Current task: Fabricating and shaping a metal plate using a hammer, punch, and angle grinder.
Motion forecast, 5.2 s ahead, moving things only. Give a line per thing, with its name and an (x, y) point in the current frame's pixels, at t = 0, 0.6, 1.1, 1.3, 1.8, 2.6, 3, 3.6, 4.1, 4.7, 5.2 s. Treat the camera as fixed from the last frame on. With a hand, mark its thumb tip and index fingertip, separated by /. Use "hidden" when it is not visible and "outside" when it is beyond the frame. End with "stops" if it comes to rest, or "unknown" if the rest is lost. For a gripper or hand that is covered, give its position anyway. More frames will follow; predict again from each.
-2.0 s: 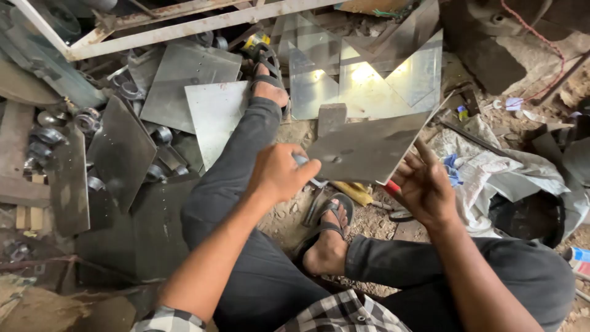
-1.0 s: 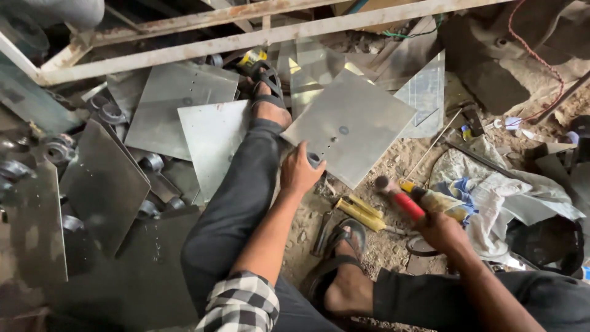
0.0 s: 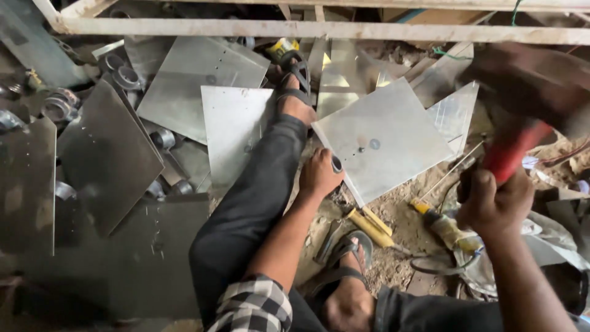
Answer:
red-handled hammer: (512, 148) (426, 207) (406, 227) (408, 229) (408, 227) (404, 228) (403, 228) (402, 235) (388, 252) (380, 264) (380, 264)
left hand: (342, 169)/(331, 156) (336, 167)/(325, 155) (340, 161)/(326, 149) (346, 164)/(328, 146) (344, 166)/(327, 143) (348, 175)/(330, 142) (349, 181)/(332, 144) (350, 167)/(336, 150) (344, 166)/(337, 145) stops
right hand: (472, 168)/(463, 177) (437, 229)/(446, 229) (422, 247)/(430, 246) (425, 246)/(430, 242) (423, 246)/(428, 249) (408, 243)/(412, 243) (407, 235)/(416, 236) (408, 250)/(408, 237) (399, 270)/(395, 245) (399, 252)/(396, 240) (398, 246)/(399, 242)

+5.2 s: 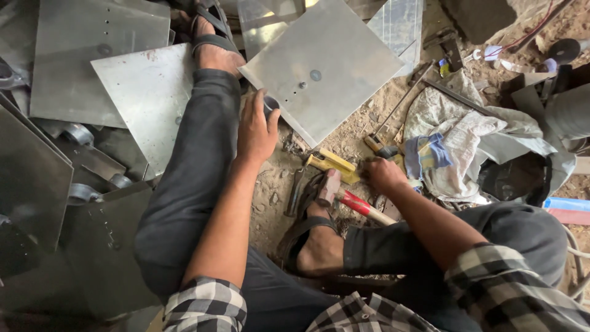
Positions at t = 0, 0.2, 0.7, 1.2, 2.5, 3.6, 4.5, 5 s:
left hand: (278, 110)/(263, 88) (277, 110)/(262, 88) (274, 110)/(257, 87) (276, 110)/(259, 87) (275, 110)/(259, 87) (278, 109)/(262, 87) (308, 133)/(294, 101) (346, 170)/(347, 158)
right hand: (368, 178)/(369, 174) (373, 170)/(368, 169) (369, 169)/(368, 170) (376, 161)/(376, 158) (364, 147)/(359, 155) (356, 165)/(361, 160) (351, 155)/(352, 157) (359, 161)/(356, 165)

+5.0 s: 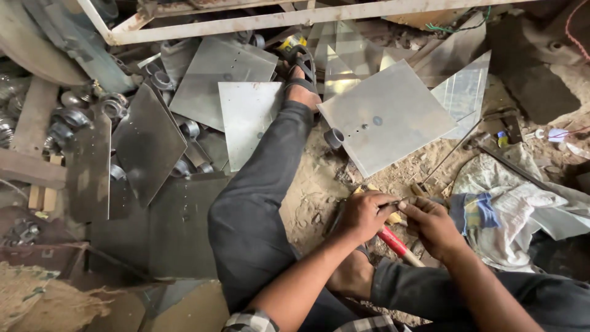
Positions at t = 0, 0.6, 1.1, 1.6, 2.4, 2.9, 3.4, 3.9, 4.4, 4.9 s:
small metal rivets: (398, 203) (437, 191) (412, 197) hidden hidden hidden hidden (418, 193) (386, 190) (391, 186)
left hand: (392, 208)/(395, 197) (379, 196)/(383, 204) (383, 200)/(385, 203) (370, 187)/(376, 197) (372, 187)/(376, 197) (367, 186)/(372, 198) (370, 184)/(376, 191) (375, 186)/(379, 193) (381, 196)/(381, 200) (371, 183)/(373, 184)
right hand: (405, 205)/(402, 208) (454, 187)/(443, 188) (415, 200)/(409, 199) (409, 223)/(410, 220) (399, 225)/(401, 230) (399, 225)/(401, 229) (402, 211)/(400, 216) (424, 194)/(427, 194) (393, 197)/(387, 187) (392, 188)/(386, 189)

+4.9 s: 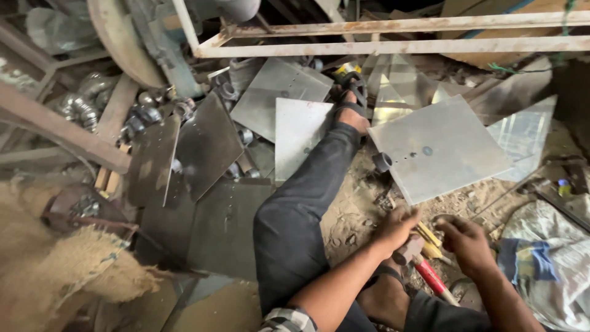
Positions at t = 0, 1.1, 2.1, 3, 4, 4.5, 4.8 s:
small metal rivets: (440, 221) (453, 216) (454, 223) (451, 223) (445, 224) stops
left hand: (420, 213)/(421, 215) (367, 179)/(392, 178) (324, 166)/(336, 152) (335, 166)/(353, 155) (223, 165)/(238, 135) (372, 179)/(377, 178) (371, 179)/(374, 178)
right hand: (441, 223)/(434, 224) (460, 215)/(463, 218) (462, 222)/(458, 222) (458, 222)/(457, 226) (452, 222)/(451, 226) stops

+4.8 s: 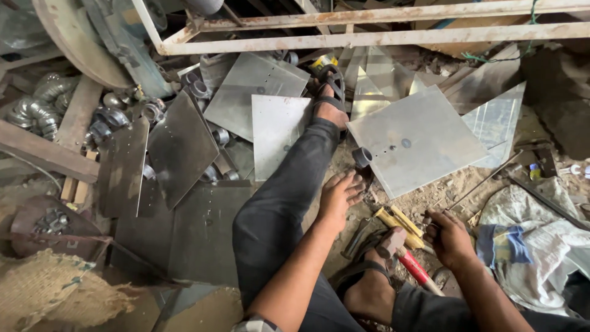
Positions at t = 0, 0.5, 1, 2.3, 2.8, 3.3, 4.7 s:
small metal rivets: (425, 214) (422, 206) (446, 206) (395, 209) (385, 203) (388, 202) (389, 209)
left hand: (351, 175)/(354, 174) (387, 198)/(378, 181) (293, 172)/(214, 159) (394, 217)/(396, 196) (388, 206)/(387, 196) (386, 220)/(381, 210) (387, 209)/(392, 209)
right hand: (432, 212)/(430, 214) (429, 207)/(428, 209) (450, 207)/(453, 210) (400, 215)/(395, 214) (388, 208)/(383, 209) (397, 194)/(389, 195) (391, 210)/(390, 210)

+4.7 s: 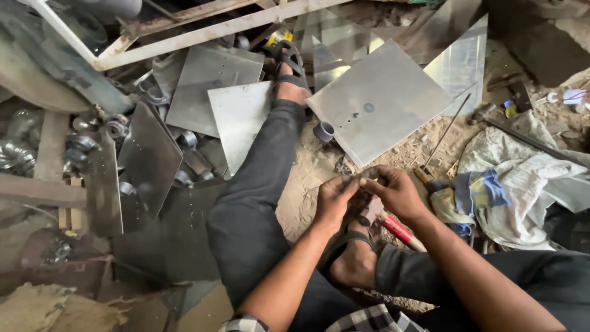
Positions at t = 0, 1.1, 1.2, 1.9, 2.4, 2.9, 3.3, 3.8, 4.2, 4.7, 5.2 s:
small metal rivets: (360, 181) (375, 179) (376, 178) (384, 176) (384, 177) (386, 176) (380, 179) (385, 180) (381, 185) (378, 180) (366, 188)
left hand: (357, 181)/(363, 180) (355, 176)/(352, 168) (334, 172)/(325, 155) (268, 111)/(236, 86) (261, 183)/(249, 167) (268, 200)/(261, 181) (293, 157)/(287, 137) (328, 139)/(324, 119) (380, 189)/(373, 175) (368, 187)/(368, 180) (374, 195)/(370, 190)
right hand: (361, 182)/(360, 181) (376, 179)/(375, 182) (374, 179)/(375, 183) (388, 177)/(386, 179) (389, 178)/(387, 181) (388, 177)/(386, 179) (383, 180)/(381, 181) (389, 182)/(388, 184) (388, 190)/(386, 191) (393, 176)/(386, 182) (412, 162)/(380, 168)

